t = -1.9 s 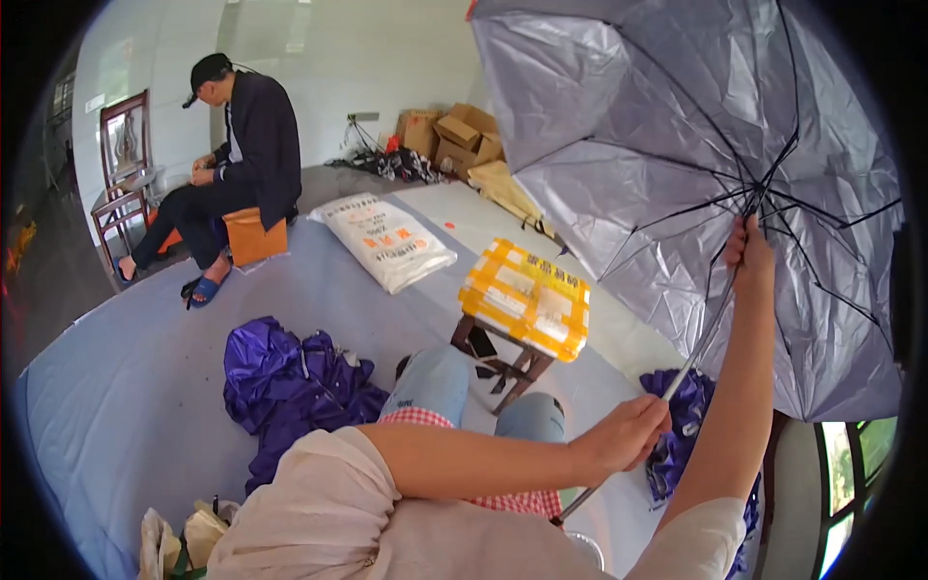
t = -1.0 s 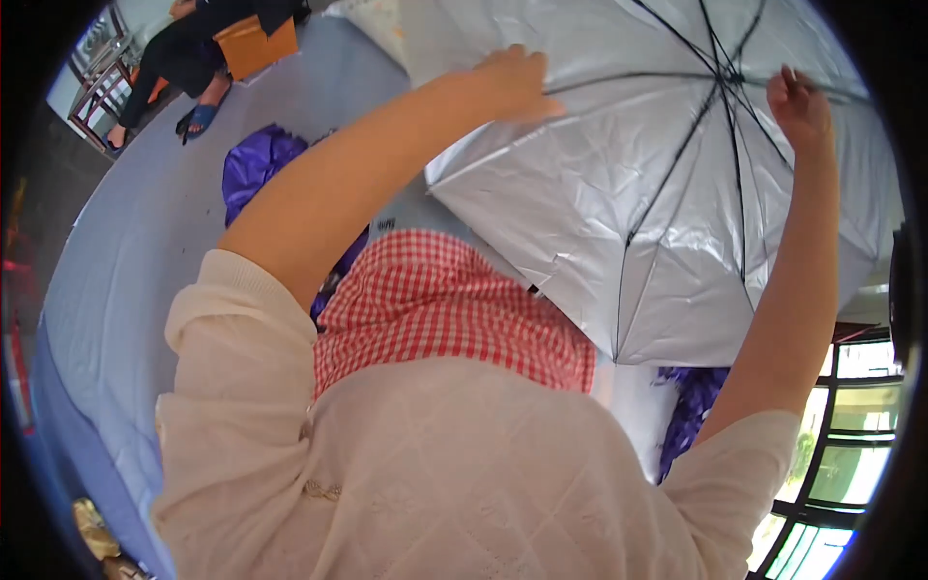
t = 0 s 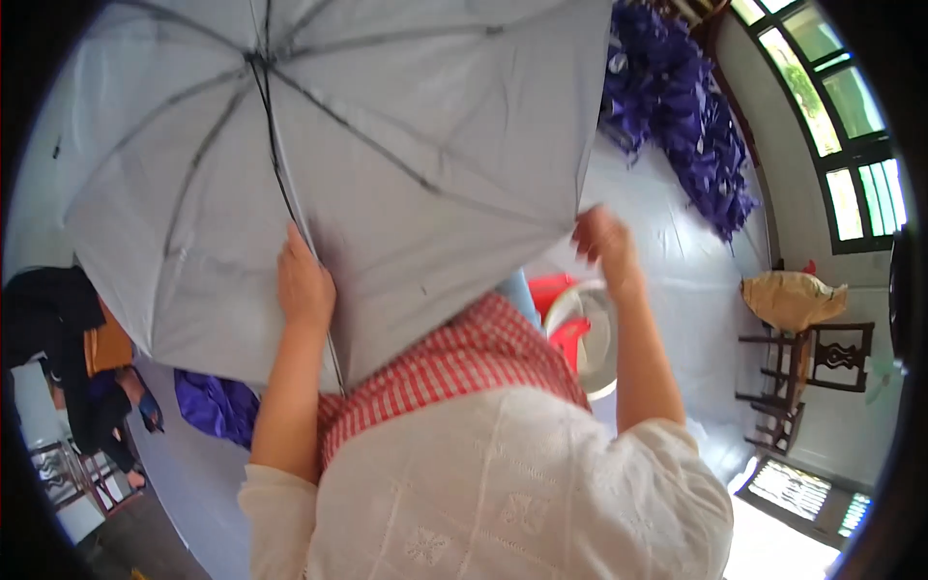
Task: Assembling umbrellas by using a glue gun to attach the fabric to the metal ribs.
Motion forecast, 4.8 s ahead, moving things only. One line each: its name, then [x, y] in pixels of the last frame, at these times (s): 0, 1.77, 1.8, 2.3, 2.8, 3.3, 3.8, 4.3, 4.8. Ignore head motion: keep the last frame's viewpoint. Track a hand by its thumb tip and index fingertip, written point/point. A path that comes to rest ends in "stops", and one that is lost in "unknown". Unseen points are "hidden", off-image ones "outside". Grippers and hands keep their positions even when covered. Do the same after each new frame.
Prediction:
silver umbrella with black ribs: [334, 152] [307, 172] [305, 173] [302, 186] [308, 196] [314, 230] [318, 237] [317, 242] [323, 205]
red and white glue gun (tagging gun): [568, 342] [334, 153] [333, 153] [335, 161] [333, 156] [382, 286] [371, 272] [367, 270] [374, 230]
left hand: [313, 266]/[292, 225] [303, 187]/[289, 164] [302, 188]/[287, 165] [300, 187]/[286, 161] [301, 187]/[288, 166] [320, 258]/[311, 256] [319, 262]/[318, 260] [313, 261]/[314, 261] [270, 277]/[247, 263]
right hand: [592, 210]/[575, 228] [307, 156]/[309, 158] [306, 155]/[308, 157] [311, 161]/[309, 167] [305, 165]/[310, 175] [354, 276]/[353, 288] [344, 268]/[342, 280] [340, 267]/[336, 278] [340, 234]/[340, 241]

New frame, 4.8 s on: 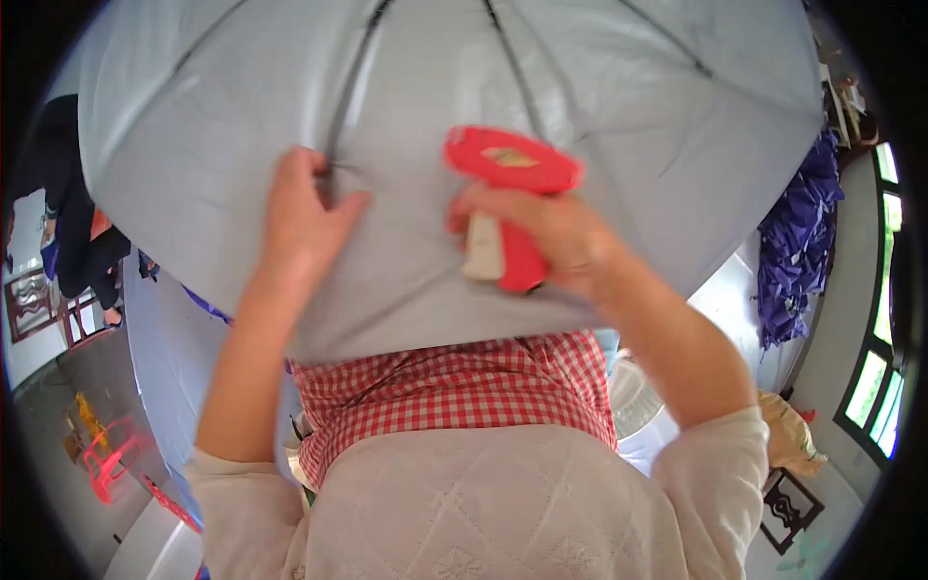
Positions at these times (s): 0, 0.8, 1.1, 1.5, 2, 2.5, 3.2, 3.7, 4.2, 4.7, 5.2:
silver umbrella with black ribs: [450, 130] [438, 84] [434, 90] [434, 97] [435, 131] [428, 161] [430, 168] [454, 143] [445, 116] [434, 106] [426, 105]
red and white glue gun (tagging gun): [510, 203] [491, 82] [493, 85] [496, 79] [489, 72] [482, 251] [479, 241] [493, 229] [510, 177] [522, 88] [486, 87]
left hand: [342, 193]/[318, 164] [420, 109]/[413, 64] [427, 110]/[419, 61] [426, 111]/[418, 62] [429, 110]/[415, 71] [413, 191]/[402, 191] [413, 196]/[412, 194] [373, 184]/[364, 172] [434, 165]/[418, 157] [418, 105]/[407, 62] [423, 107]/[414, 61]
right hand: [473, 197]/[463, 200] [464, 67]/[455, 79] [467, 70]/[457, 81] [472, 62]/[457, 79] [454, 67]/[452, 85] [459, 237]/[449, 246] [458, 228]/[441, 235] [471, 207]/[459, 218] [488, 156]/[474, 169] [491, 73]/[484, 80] [455, 75]/[451, 87]

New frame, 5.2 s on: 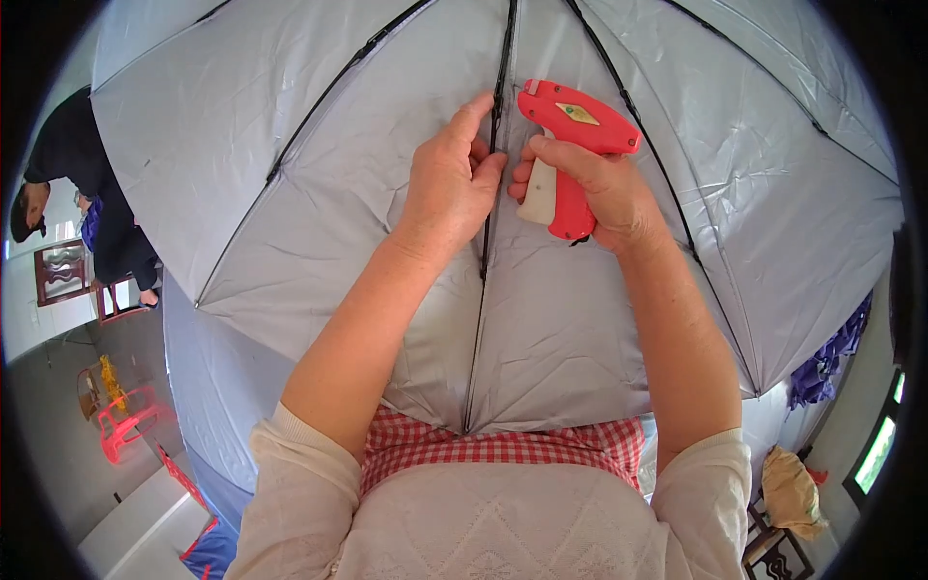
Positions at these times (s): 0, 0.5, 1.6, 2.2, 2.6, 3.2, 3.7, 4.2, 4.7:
silver umbrella with black ribs: [500, 159] [498, 170] [485, 235] [492, 229] [502, 198] [501, 144] [502, 145] [501, 157] [500, 176]
red and white glue gun (tagging gun): [568, 155] [566, 146] [527, 325] [526, 320] [577, 294] [572, 141] [566, 154] [568, 147] [564, 135]
left hand: [497, 162]/[490, 107] [497, 163]/[492, 109] [468, 269]/[463, 261] [471, 266]/[466, 259] [361, 234]/[350, 212] [465, 142]/[462, 100] [490, 152]/[485, 104] stops
right hand: [538, 139]/[530, 147] [539, 125]/[528, 141] [505, 310]/[492, 314] [506, 301]/[488, 311] [542, 277]/[529, 291] [540, 120]/[531, 126] [538, 139]/[523, 144] [545, 127]/[526, 142] [526, 125]/[521, 140]

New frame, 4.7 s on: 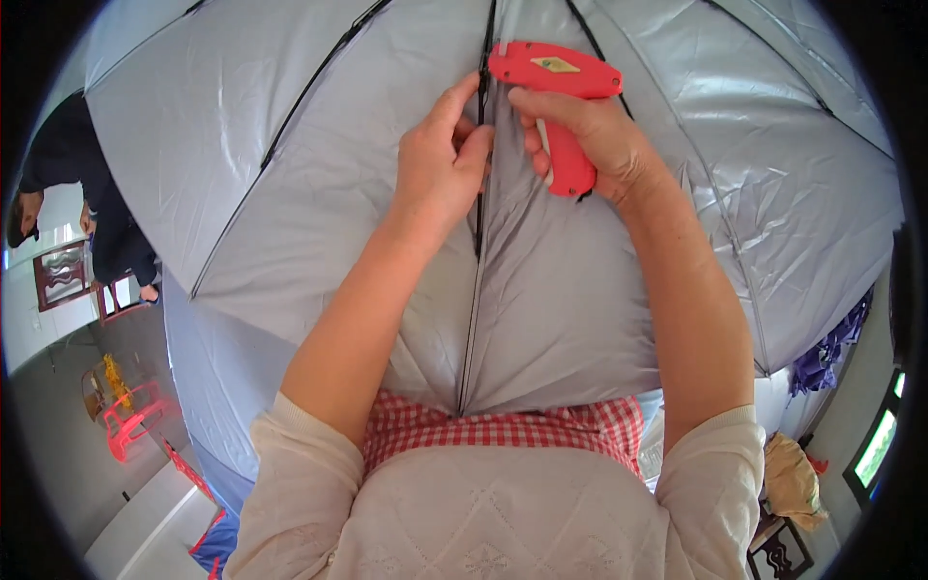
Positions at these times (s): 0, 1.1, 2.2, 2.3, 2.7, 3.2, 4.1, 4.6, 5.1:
silver umbrella with black ribs: [496, 152] [480, 212] [511, 147] [518, 141] [513, 130] [508, 141] [499, 185] [488, 219] [483, 222]
red and white glue gun (tagging gun): [561, 109] [522, 297] [583, 219] [581, 208] [572, 138] [576, 149] [575, 137] [526, 324] [513, 309]
left hand: [486, 130]/[477, 87] [457, 248]/[450, 243] [474, 179]/[457, 167] [492, 176]/[475, 166] [496, 143]/[490, 90] [495, 144]/[495, 91] [490, 149]/[480, 114] [461, 247]/[451, 246] [457, 254]/[455, 250]
right hand: [521, 99]/[517, 115] [498, 284]/[483, 294] [563, 199]/[547, 209] [559, 182]/[543, 191] [544, 112]/[532, 122] [553, 125]/[532, 138] [545, 111]/[536, 137] [509, 303]/[492, 312] [495, 289]/[477, 304]

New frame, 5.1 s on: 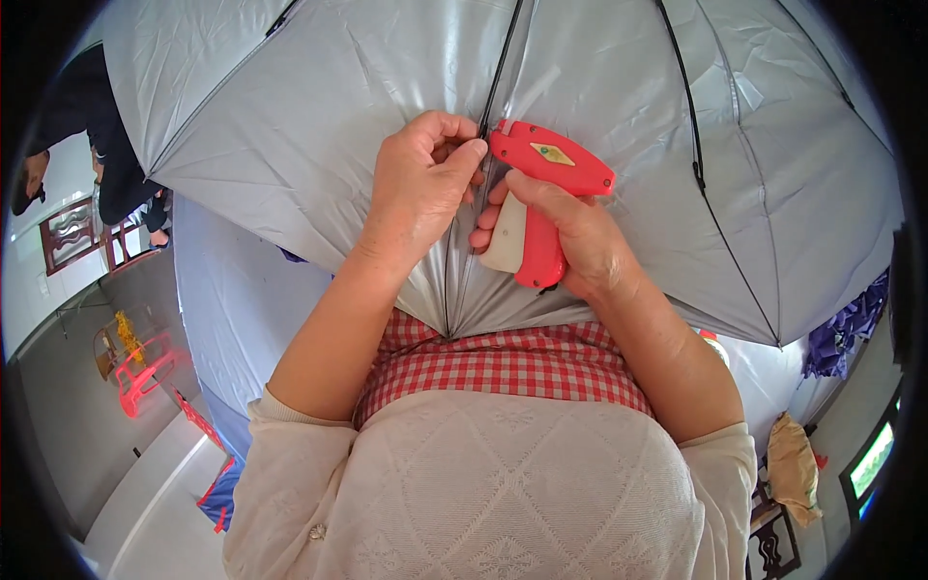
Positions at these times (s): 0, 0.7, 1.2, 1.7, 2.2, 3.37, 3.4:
silver umbrella with black ribs: [508, 112] [529, 105] [557, 92] [551, 41] [544, 26] [520, 90] [519, 92]
red and white glue gun (tagging gun): [539, 200] [540, 195] [673, 141] [669, 49] [613, 31] [573, 206] [568, 211]
left hand: [479, 143]/[477, 140] [476, 143]/[477, 140] [372, 60]/[363, 33] [531, 34]/outside [529, 33]/outside [504, 129]/[486, 120] [504, 129]/[486, 120]
right hand: [520, 174]/[499, 195] [510, 167]/[500, 188] [655, 109]/[626, 120] [624, 26]/[612, 40] [583, 3]/[569, 21] [562, 170]/[541, 187] [556, 179]/[535, 196]

